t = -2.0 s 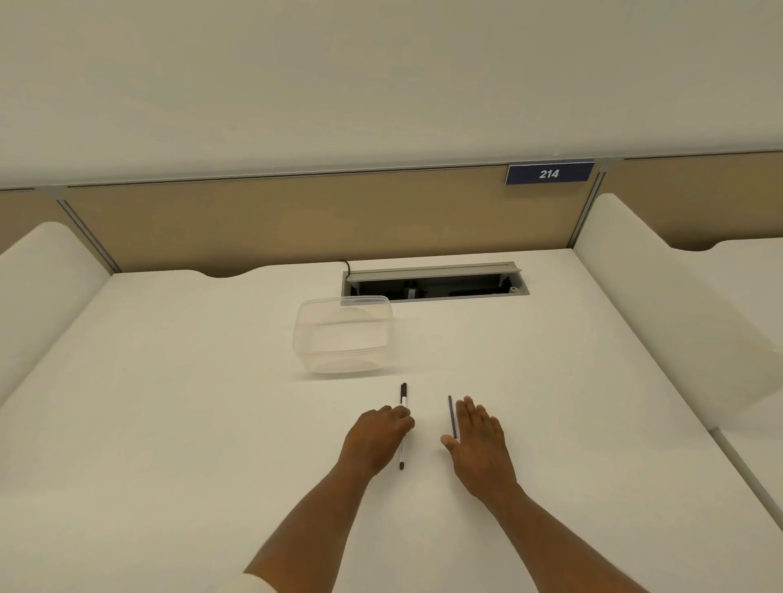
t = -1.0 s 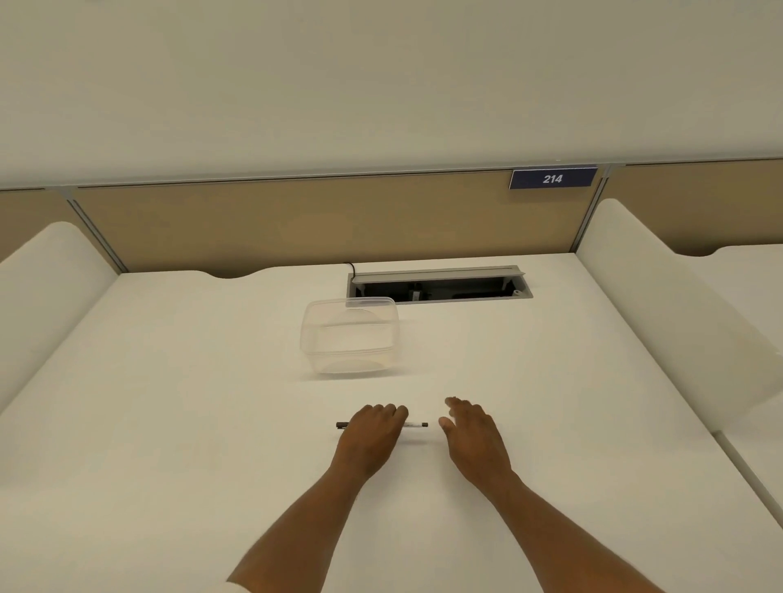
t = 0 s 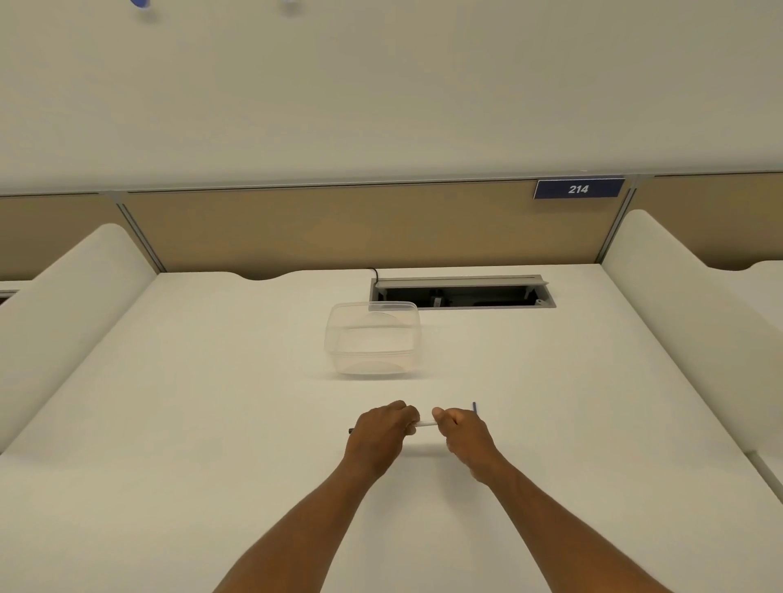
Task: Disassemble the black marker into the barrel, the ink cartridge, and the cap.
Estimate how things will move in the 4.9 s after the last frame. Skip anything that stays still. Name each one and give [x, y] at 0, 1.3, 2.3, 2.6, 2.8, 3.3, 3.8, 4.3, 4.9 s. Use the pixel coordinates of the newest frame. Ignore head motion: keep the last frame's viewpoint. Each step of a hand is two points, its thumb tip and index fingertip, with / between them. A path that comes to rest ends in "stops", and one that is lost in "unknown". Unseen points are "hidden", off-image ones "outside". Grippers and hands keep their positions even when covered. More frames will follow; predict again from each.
white marker barrel with black cap: [418, 424] [413, 411] [407, 409] [407, 407] [406, 409] [405, 407] [404, 411] [405, 407] [405, 404]
left hand: [403, 423]/[412, 424] [401, 410]/[400, 412] [398, 414]/[398, 413] [399, 416]/[398, 411] [395, 415]/[395, 411] [396, 414]/[397, 410] [393, 412]/[392, 411] stops
right hand: [436, 409]/[453, 432] [431, 395]/[433, 422] [421, 393]/[425, 418] [424, 394]/[430, 418] [423, 407]/[424, 413] [423, 403]/[425, 417] [426, 402]/[429, 423] [422, 403]/[425, 412] [421, 392]/[425, 412]

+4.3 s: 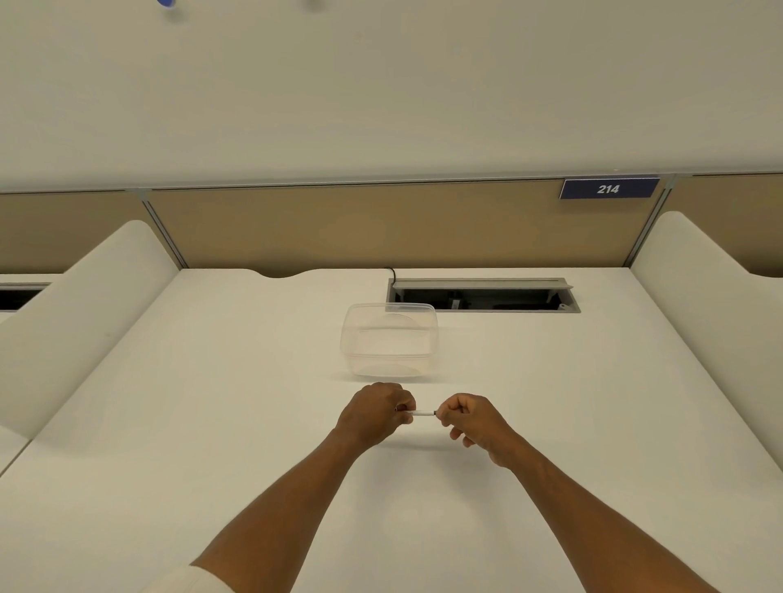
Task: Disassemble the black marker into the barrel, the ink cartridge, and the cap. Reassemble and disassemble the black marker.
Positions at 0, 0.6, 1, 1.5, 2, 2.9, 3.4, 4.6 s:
white marker barrel with black cap: [421, 413] [421, 410] [423, 409] [423, 409] [422, 412] [423, 408] [398, 404] [398, 427]
short black marker end plug: [437, 413] [439, 410] [440, 409] [440, 409] [438, 412] [449, 400] [456, 392] [455, 423]
left hand: [409, 415]/[408, 413] [410, 414]/[410, 412] [412, 413]/[412, 410] [412, 412]/[412, 410] [410, 413]/[411, 411] [408, 403]/[413, 419] [382, 400]/[385, 413] [387, 427]/[382, 437]
right hand: [439, 410]/[441, 419] [437, 399]/[441, 420] [437, 400]/[441, 416] [439, 399]/[440, 418] [436, 404]/[438, 419] [442, 407]/[442, 416] [468, 383]/[474, 411] [463, 434]/[465, 440]

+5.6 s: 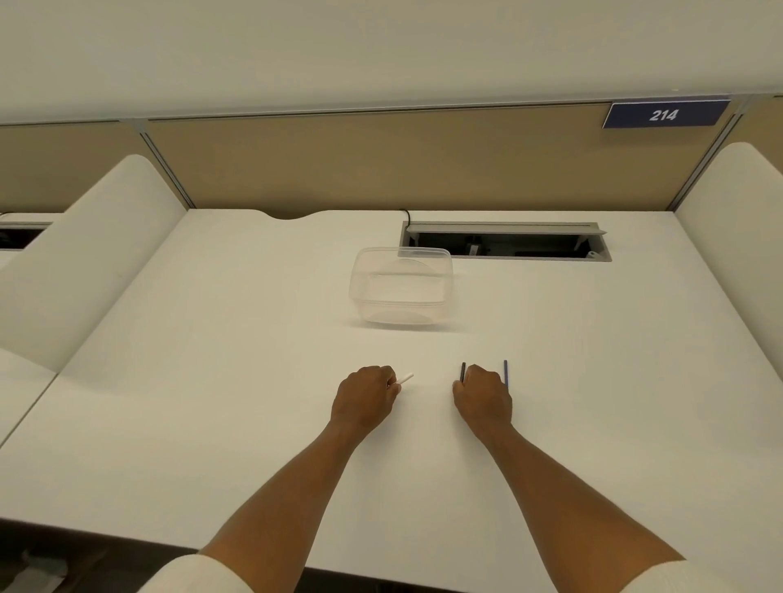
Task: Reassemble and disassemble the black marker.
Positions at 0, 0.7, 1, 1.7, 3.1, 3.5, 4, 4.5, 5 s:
white marker barrel with black cap: [403, 380] [399, 385] [418, 374] [440, 380] [434, 367] [435, 368] [439, 360] [461, 327] [459, 352]
left hand: [393, 382]/[388, 388] [393, 384]/[388, 389] [417, 373]/[411, 378] [418, 368]/[424, 366] [414, 406]/[400, 362] [414, 404]/[402, 362] [422, 396]/[423, 393] [417, 396]/[416, 395] [416, 396]/[412, 396]
right hand: [466, 383]/[469, 389] [462, 383]/[464, 381] [431, 387]/[419, 369] [437, 375]/[432, 373] [434, 386]/[427, 386] [432, 387]/[426, 388] [430, 390]/[425, 390] [449, 357]/[448, 356] [483, 386]/[479, 388]

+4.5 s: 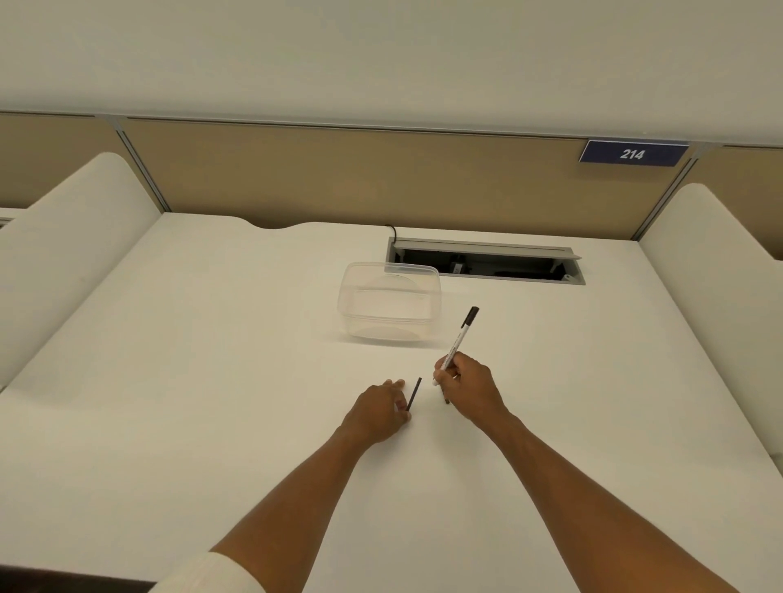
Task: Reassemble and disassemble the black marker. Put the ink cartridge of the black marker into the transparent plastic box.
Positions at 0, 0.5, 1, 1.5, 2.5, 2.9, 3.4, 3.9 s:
white marker barrel with black cap: [456, 345] [452, 370] [455, 381] stops
black ink cartridge: [414, 394] [413, 393] [413, 395] [414, 396] [415, 398] [408, 355] [399, 298] [394, 292]
left hand: [405, 413]/[404, 412] [405, 413]/[401, 413] [404, 415]/[400, 413] [403, 416]/[402, 415] [400, 408]/[399, 407] [393, 357]/[389, 358] [384, 297]/[381, 298] [376, 289]/[373, 293]
right hand: [440, 374]/[439, 373] [472, 403]/[468, 405] [465, 415]/[466, 419] [460, 415]/[466, 417] [428, 394]/[422, 386] [427, 355]/[421, 353] [418, 296]/[413, 298] [416, 294]/[409, 293]

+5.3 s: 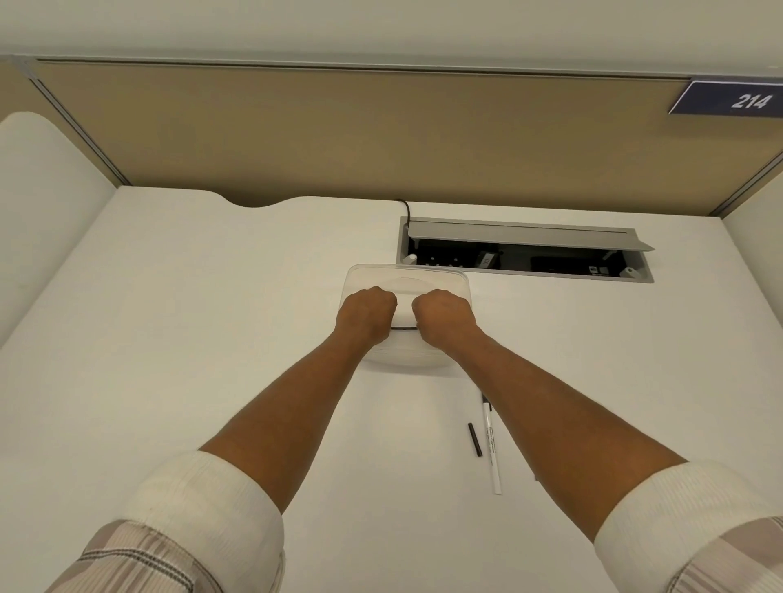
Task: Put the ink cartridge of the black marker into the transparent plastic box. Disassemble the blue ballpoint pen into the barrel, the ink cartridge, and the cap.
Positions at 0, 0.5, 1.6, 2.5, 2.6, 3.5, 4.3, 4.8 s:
white marker barrel with black cap: [491, 443] [491, 443] [491, 443] [490, 449] [493, 453] [442, 468] [467, 476] [454, 453]
blue ink cartridge: [548, 472] [548, 472] [548, 472] [548, 472] [548, 472] [548, 472] [548, 472] [543, 457]
left hand: [373, 318]/[379, 315] [391, 310]/[391, 307] [478, 471]/[494, 452] [493, 491]/[491, 498] [498, 493]/[494, 496] [482, 489]/[494, 488] [449, 463]/[441, 462] [437, 443]/[431, 442]
right hand: [428, 318]/[425, 315] [445, 312]/[438, 313] [527, 463]/[513, 450] [542, 498]/[535, 504] [544, 501]/[537, 507] [518, 491]/[524, 502] [514, 476]/[520, 472] [539, 462]/[550, 456]

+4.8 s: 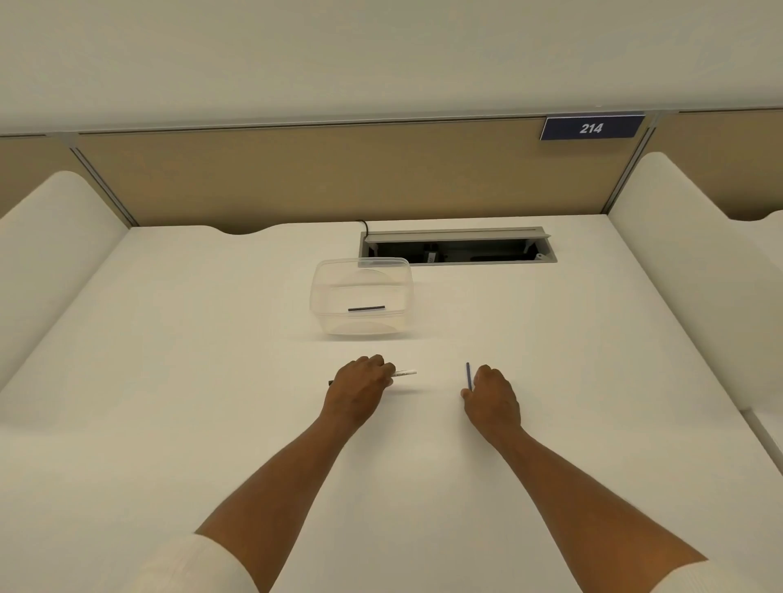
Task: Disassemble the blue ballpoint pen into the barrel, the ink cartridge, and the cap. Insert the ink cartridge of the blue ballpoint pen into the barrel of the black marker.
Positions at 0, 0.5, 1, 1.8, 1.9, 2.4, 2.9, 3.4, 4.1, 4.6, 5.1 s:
white marker barrel with black cap: [398, 374] [388, 376] [393, 378] [391, 386] [392, 387] [382, 385] [362, 376] [345, 366] [329, 365] [327, 364] [335, 366]
blue ink cartridge: [469, 378] [461, 380] [436, 383] [424, 390] [425, 391] [412, 384] [389, 367] hidden hidden hidden hidden
left hand: [387, 373]/[383, 376] [377, 374]/[374, 377] [378, 378]/[378, 379] [377, 384]/[378, 385] [377, 385]/[378, 386] [362, 386]/[367, 392] [351, 380]/[348, 380] [335, 372]/[330, 374] [319, 371]/[314, 369] [318, 371]/[313, 368] [326, 373]/[321, 370]
right hand: [470, 388]/[479, 384] [478, 390]/[481, 387] [457, 387]/[450, 390] [444, 390]/[439, 394] [443, 389]/[437, 393] [429, 384]/[419, 376] [411, 372]/[401, 363] [396, 368]/[388, 365] [362, 385]/[379, 381] [376, 377]/[382, 376] [406, 366]/[406, 365]

